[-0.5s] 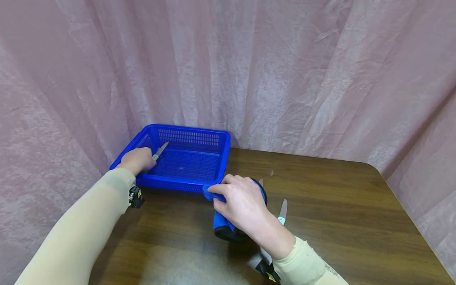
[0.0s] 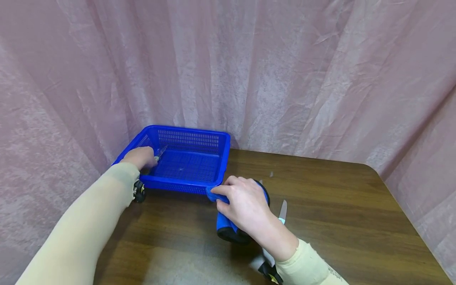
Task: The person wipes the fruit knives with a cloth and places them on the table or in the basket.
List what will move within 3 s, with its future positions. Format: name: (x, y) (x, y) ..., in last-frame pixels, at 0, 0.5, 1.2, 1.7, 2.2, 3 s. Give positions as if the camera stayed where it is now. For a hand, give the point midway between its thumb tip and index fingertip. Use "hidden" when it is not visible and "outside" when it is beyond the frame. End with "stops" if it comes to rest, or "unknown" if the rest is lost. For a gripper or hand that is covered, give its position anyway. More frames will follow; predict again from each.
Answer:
blue and black cloth: (234, 213) (234, 213) (238, 212) (237, 211) (239, 210) (268, 217)
right hand: (213, 194) (215, 194) (219, 192) (219, 191) (221, 190) (248, 192)

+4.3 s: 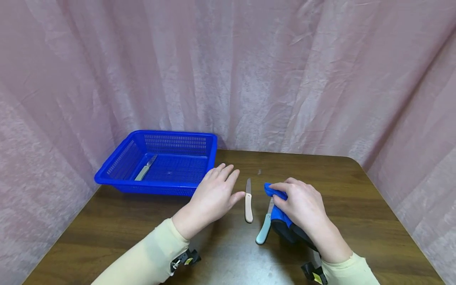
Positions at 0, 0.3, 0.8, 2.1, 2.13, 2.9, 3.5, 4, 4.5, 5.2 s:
cream-handled fruit knife: (248, 200) (248, 200) (249, 200) (246, 202) (246, 202) (234, 191) (237, 185) stops
blue and black cloth: hidden (286, 214) (286, 214) (283, 213) (283, 213) (273, 206) (268, 205) (265, 207) stops

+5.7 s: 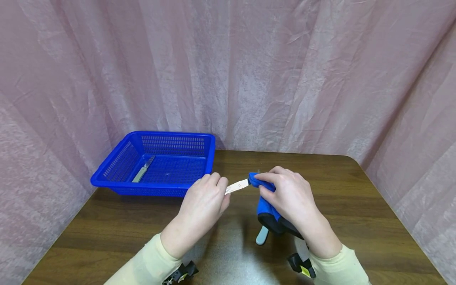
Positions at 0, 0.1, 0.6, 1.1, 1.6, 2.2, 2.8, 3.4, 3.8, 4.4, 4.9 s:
blue and black cloth: (270, 206) (271, 205) (276, 202) (280, 200) (280, 199) (269, 208) (275, 205) (282, 201) (273, 205) (266, 210) (270, 207)
right hand: (256, 181) (257, 180) (263, 178) (268, 175) (268, 174) (254, 184) (260, 180) (269, 175) (259, 180) (251, 185) (257, 182)

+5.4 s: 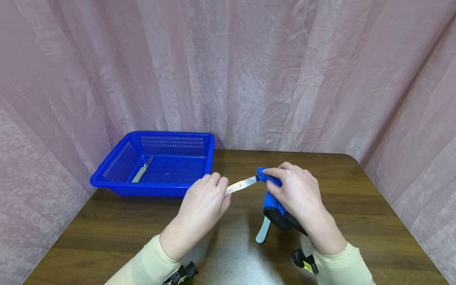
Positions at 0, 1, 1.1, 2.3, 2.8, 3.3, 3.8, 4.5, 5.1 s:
blue and black cloth: (276, 201) (285, 196) (285, 196) (284, 196) (284, 196) (282, 197) (278, 198) (264, 208) (266, 207)
right hand: (264, 176) (275, 170) (274, 170) (272, 170) (272, 170) (271, 171) (265, 174) (250, 183) (251, 183)

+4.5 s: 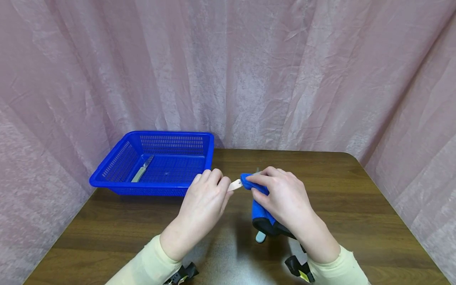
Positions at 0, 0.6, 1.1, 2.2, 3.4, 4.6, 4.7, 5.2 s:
blue and black cloth: (264, 207) (265, 207) (268, 204) (276, 199) (266, 207) (273, 203) (273, 202) (276, 200)
right hand: (249, 183) (250, 182) (254, 180) (264, 175) (251, 183) (260, 178) (260, 177) (263, 175)

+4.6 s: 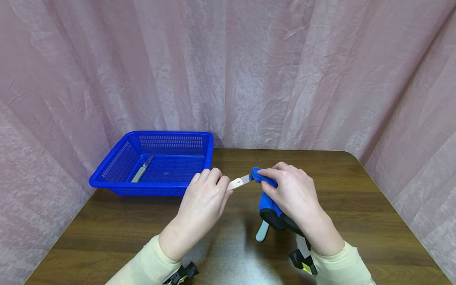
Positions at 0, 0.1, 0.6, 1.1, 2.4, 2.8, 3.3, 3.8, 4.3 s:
right hand: (259, 177) (260, 176) (263, 175) (268, 173) (252, 179) (254, 179) (259, 176) (264, 173) (267, 171)

